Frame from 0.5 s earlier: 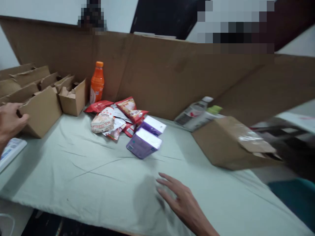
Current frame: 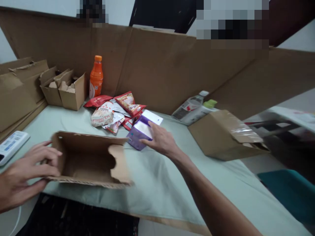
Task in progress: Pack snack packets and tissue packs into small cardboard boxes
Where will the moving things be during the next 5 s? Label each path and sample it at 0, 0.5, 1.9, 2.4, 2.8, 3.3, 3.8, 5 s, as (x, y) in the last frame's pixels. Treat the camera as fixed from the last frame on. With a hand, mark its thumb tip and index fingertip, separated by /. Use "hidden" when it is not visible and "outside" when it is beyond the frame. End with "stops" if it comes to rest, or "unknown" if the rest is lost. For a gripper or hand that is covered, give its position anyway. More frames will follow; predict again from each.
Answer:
large plain cardboard box: (52, 126) (87, 177) (87, 160) (85, 164) (85, 166) (84, 167) hidden (103, 164)
purple tissue pack: (140, 134) (135, 138) (84, 159) (84, 159) (84, 159) (84, 159) (84, 159) hidden
purple tissue pack: (152, 119) hidden (165, 120) (107, 147) (116, 146) (105, 151) (109, 159) hidden
right hand: (140, 138)/(143, 123) (149, 170)/(140, 152) (163, 119)/(170, 108) (104, 153)/(110, 122) (118, 152)/(117, 135) (107, 166)/(103, 144) (122, 145)/(118, 143) (113, 176)/(102, 145)

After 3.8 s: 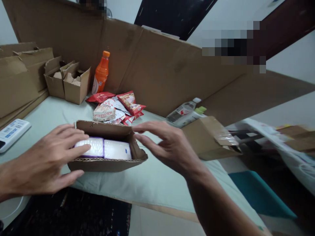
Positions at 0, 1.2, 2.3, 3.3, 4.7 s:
large plain cardboard box: hidden (119, 149) (252, 175) stops
narrow cardboard box: (77, 86) (77, 86) (77, 86) (70, 120) (118, 156)
right hand: (131, 137)/(126, 135) (117, 166)/(108, 138) unknown

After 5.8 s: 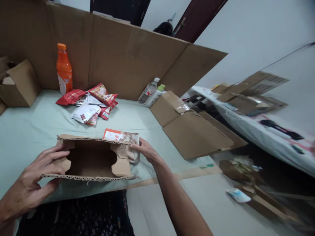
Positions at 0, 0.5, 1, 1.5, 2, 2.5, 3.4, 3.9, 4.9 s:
narrow cardboard box: (93, 159) (94, 158) (94, 156) (94, 156) (96, 158) (92, 173) (89, 178) (95, 164) (95, 160)
orange-edged white and brown snack packet: (122, 141) (126, 142) (125, 142) (120, 137) (118, 134) (111, 136) (88, 143) (103, 161) (92, 166)
left hand: (57, 171)/(66, 173) (56, 169)/(67, 170) (56, 167)/(69, 167) (57, 169)/(69, 169) (59, 170)/(69, 171) (61, 182)/(71, 182) (61, 177)/(64, 170) (67, 176)/(69, 169) (63, 180)/(69, 177)
right hand: (127, 143)/(128, 141) (135, 145)/(134, 142) (138, 143)/(136, 139) (126, 144)/(127, 142) (126, 140)/(128, 143) unknown

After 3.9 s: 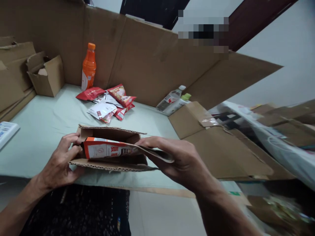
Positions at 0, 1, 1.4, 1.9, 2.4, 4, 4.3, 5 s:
narrow cardboard box: (112, 151) (110, 151) (108, 157) (110, 161) (110, 158) (114, 161) (110, 158) (109, 155)
orange-edged white and brown snack packet: (121, 149) (103, 157) (104, 160) stops
white and maroon foil packet: (101, 109) (101, 109) (101, 109) (99, 108) (142, 124) (100, 149) stops
pink and red snack packet: (108, 118) (108, 118) (108, 118) (108, 118) (108, 118) (155, 100) (123, 152) (102, 144)
left hand: (82, 159)/(85, 152) (77, 162)/(83, 160) (82, 166)/(97, 160) (85, 155)/(95, 157) (85, 167)/(98, 161) (84, 167)/(95, 158) (82, 169)/(92, 163) (78, 159)/(86, 148)
right hand: (145, 149)/(139, 153) (119, 162)/(116, 159) (121, 160)/(112, 157) (106, 113)/(101, 109) (160, 142)/(137, 137) (155, 109)/(149, 102) (129, 158)/(125, 154) (144, 137)/(141, 128)

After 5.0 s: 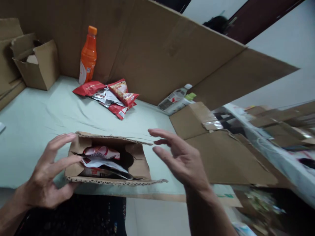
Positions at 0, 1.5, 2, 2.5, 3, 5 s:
narrow cardboard box: (109, 161) (155, 128) (181, 118) stops
small open cardboard box: (37, 64) (37, 64) (37, 64) (42, 65) (55, 111) hidden
left hand: (73, 171)/(83, 159) (102, 148)/(109, 128) (77, 137)/(80, 126) (40, 57)/(35, 56) (30, 121)/(31, 117) unknown
right hand: (152, 145)/(149, 134) (175, 139)/(179, 124) (176, 118)/(189, 112) (126, 140)/(126, 134) (125, 136)/(126, 131) (158, 129)/(159, 124)

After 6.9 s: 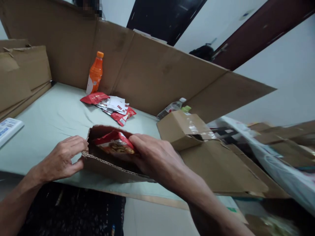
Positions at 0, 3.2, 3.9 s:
small open cardboard box: (116, 157) (121, 151) hidden
red and yellow snack packet: (115, 144) (118, 160) (118, 160)
white and maroon foil packet: (117, 104) (108, 150) (115, 154)
white and maroon foil packet: (123, 109) (123, 109) (150, 135)
left hand: (82, 154)/(88, 158) (84, 160)/(96, 162) unknown
right hand: (126, 148)/(127, 151) (126, 148)/(115, 142) (155, 138)/(157, 140)

